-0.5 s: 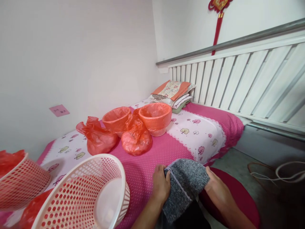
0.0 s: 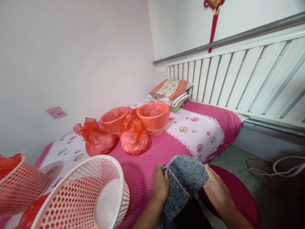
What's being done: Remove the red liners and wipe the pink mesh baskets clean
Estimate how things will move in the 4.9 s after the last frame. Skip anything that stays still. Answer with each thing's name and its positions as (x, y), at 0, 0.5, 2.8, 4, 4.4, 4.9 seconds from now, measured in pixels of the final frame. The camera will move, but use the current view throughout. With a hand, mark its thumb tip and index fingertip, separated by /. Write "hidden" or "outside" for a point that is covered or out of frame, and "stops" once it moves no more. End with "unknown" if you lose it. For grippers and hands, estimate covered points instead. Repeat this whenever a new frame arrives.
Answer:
grey speckled cleaning cloth: (183, 183) (171, 188) (170, 182) (89, 194) (126, 155) (144, 160)
pale pink mesh basket: (87, 197) (87, 197) (89, 215) hidden (134, 194) (129, 201)
left hand: (165, 169)/(165, 170) (151, 172)/(159, 176) outside unknown

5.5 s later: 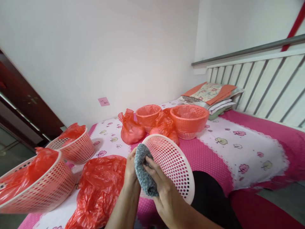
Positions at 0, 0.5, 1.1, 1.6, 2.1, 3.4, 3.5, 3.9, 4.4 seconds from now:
grey speckled cleaning cloth: (144, 170) (162, 202) (183, 171) (177, 165) (186, 173) hidden hidden hidden hidden
pale pink mesh basket: (166, 172) (159, 165) (158, 174) (162, 184) (162, 175) (175, 183) stops
left hand: (145, 149)/(145, 149) (138, 143)/(140, 141) (141, 147)/(142, 142) (143, 153)/(143, 145) (137, 166)/(139, 153) (151, 178)/(151, 161) (151, 179)/(151, 160) (150, 176)/(150, 161) (147, 176)/(150, 163)
right hand: (154, 189)/(139, 165) (169, 212)/(167, 213) (188, 170)/(186, 178) (180, 167)/(174, 168) (189, 170)/(183, 168) unknown

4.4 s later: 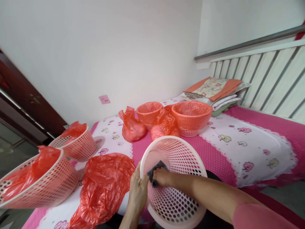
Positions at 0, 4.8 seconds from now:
pale pink mesh basket: (173, 182) (166, 175)
left hand: (148, 175)/(151, 161) (159, 202)/(159, 196)

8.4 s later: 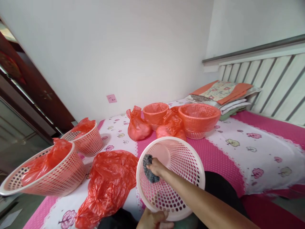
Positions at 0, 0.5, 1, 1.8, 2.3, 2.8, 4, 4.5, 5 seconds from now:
grey speckled cleaning cloth: (150, 169) (146, 200) (194, 165) (201, 165) (151, 153) (152, 166) (173, 161) (155, 157) (154, 165)
pale pink mesh basket: (170, 178) (163, 167) (164, 170) (162, 167) (167, 172) (167, 171) (160, 165) (169, 170) (168, 170)
left hand: (169, 211)/(165, 195) (155, 199)/(158, 196) (160, 195)/(159, 191) (160, 194)/(156, 188) (161, 200)/(159, 196) (158, 199)/(154, 187) (154, 191)/(153, 188) (161, 194)/(161, 197) (161, 195)/(162, 196)
right hand: (146, 166)/(146, 167) (156, 201)/(152, 201) (195, 156)/(191, 151) (201, 156)/(196, 149) (149, 155)/(149, 154) (147, 169)/(149, 165) (173, 156)/(170, 152) (152, 158)/(153, 158) (150, 169)/(152, 166)

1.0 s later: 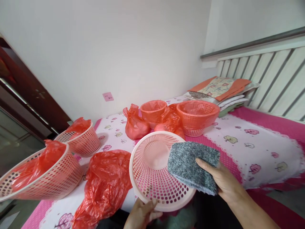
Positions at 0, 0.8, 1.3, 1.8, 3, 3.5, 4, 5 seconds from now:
grey speckled cleaning cloth: (193, 165) (200, 165) (149, 152) (150, 165) (171, 161) (153, 156) (153, 164) (155, 192)
pale pink mesh basket: (163, 170) (160, 167) (166, 171) (165, 171) (158, 165) (167, 170) stops
left hand: (158, 197)/(157, 192) (159, 196)/(155, 189) (159, 201)/(158, 196) (156, 200)/(152, 187) (152, 192)/(151, 188) (159, 195)/(159, 197) (159, 196)/(160, 196) (163, 202)/(161, 196)
right hand: (194, 156)/(190, 151) (200, 155)/(194, 148) (147, 155)/(147, 154) (145, 169)/(147, 164) (171, 156)/(168, 152) (150, 157)/(151, 157) (148, 169)/(150, 165) (154, 194)/(150, 190)

